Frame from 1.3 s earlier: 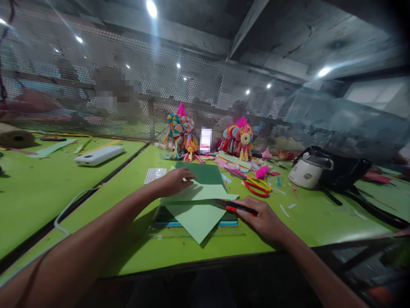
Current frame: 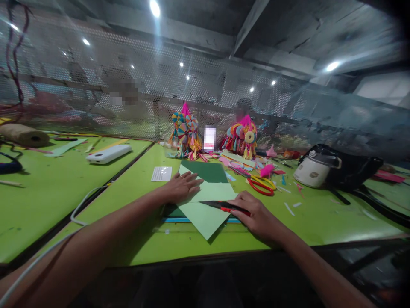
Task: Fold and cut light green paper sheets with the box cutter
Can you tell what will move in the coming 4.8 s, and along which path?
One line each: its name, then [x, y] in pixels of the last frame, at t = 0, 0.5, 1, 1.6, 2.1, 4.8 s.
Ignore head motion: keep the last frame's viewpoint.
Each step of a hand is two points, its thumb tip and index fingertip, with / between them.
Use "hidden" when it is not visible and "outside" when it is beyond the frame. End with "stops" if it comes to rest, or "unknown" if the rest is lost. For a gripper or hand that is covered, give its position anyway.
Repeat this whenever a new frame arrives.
red and black box cutter: [225, 207] [213, 206] [213, 207] [207, 207] [202, 208] [243, 172]
left hand: [200, 189]/[203, 181] [200, 190]/[203, 181] [190, 185]/[193, 176] [189, 187]/[191, 180] [189, 187]/[192, 180] [199, 200]/[201, 187]
right hand: [234, 212]/[225, 205] [224, 211]/[216, 205] [223, 211]/[216, 205] [218, 210]/[210, 204] [214, 211]/[205, 205] unknown

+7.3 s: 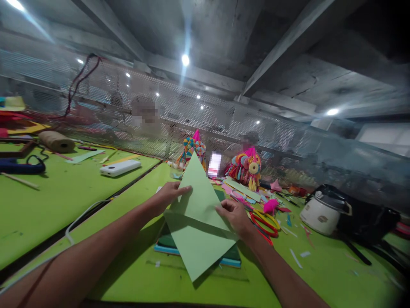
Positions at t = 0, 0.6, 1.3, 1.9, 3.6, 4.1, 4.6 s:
light green paper sheet: [197, 195] [193, 190] [195, 189] [196, 191] [199, 199] [203, 194] [211, 180]
left hand: [194, 188]/[192, 193] [193, 184]/[188, 188] [190, 175]/[190, 188] [187, 171]/[188, 189] unknown
right hand: [215, 208]/[219, 213] [215, 214]/[208, 196] [210, 219]/[212, 190] [211, 221]/[214, 189] [232, 200]/[234, 180] [228, 209]/[222, 209] [230, 202]/[228, 200]

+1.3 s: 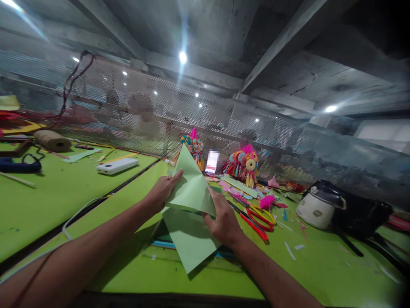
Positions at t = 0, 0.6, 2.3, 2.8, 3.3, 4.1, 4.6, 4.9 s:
light green paper sheet: [190, 186] [191, 188] [194, 196] [198, 191] [206, 177] [201, 196] [200, 194] [199, 188]
right hand: [205, 214]/[208, 186] [206, 216]/[209, 185] [227, 196]/[229, 177] [223, 204]/[217, 205] [225, 198]/[223, 196] [217, 206]/[224, 216] [219, 202]/[224, 208] [222, 196]/[224, 201]

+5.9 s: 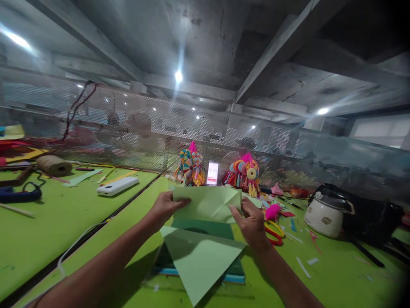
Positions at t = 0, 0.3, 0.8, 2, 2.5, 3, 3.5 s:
light green paper sheet: [206, 204] [205, 204] [208, 203] [207, 203] [201, 217] stops
left hand: [192, 202]/[190, 199] [189, 194]/[188, 198] [188, 196]/[187, 195] [189, 194]/[181, 172] [199, 205]/[196, 186] [198, 204]/[198, 187] [193, 198]/[192, 183]
right hand: [232, 206]/[230, 207] [231, 208]/[228, 207] [233, 207]/[232, 200] [236, 205]/[242, 183] [214, 208]/[209, 195] [214, 201]/[208, 199] [210, 195]/[208, 198]

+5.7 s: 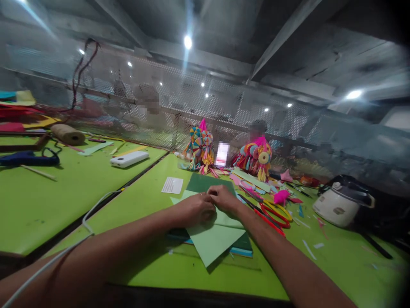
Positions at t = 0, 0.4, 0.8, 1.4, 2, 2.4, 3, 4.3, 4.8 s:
light green paper sheet: [218, 213] [216, 212] [216, 208] [216, 210] [216, 208] [210, 209] [213, 212] stops
right hand: [208, 196]/[208, 200] [208, 196]/[208, 197] [212, 230]/[206, 223] [240, 247]/[236, 230] [211, 240]/[210, 222] [214, 244]/[211, 225] [248, 240]/[244, 232] [223, 252]/[207, 242] [246, 238]/[239, 242]

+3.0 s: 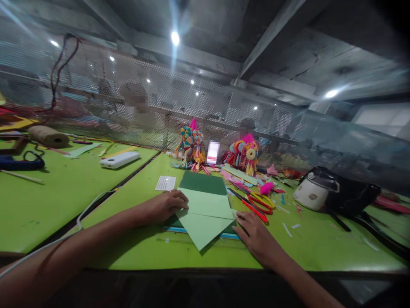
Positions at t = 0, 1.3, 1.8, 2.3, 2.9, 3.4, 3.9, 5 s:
light green paper sheet: [204, 204] [204, 203] [205, 205] [200, 206] [190, 209] stops
light green paper sheet: [202, 229] [200, 227] [206, 225] [212, 163] [201, 180] [212, 192] [210, 189] [203, 199]
left hand: [181, 206]/[189, 210] [196, 209]/[199, 209] [189, 208]/[197, 212] unknown
right hand: [236, 227]/[233, 221] [214, 238]/[199, 230] [232, 223]/[227, 227] [233, 169]/[230, 171] [199, 203]/[203, 211] [222, 178]/[224, 190] [237, 170]/[234, 175] [231, 173]/[229, 178]

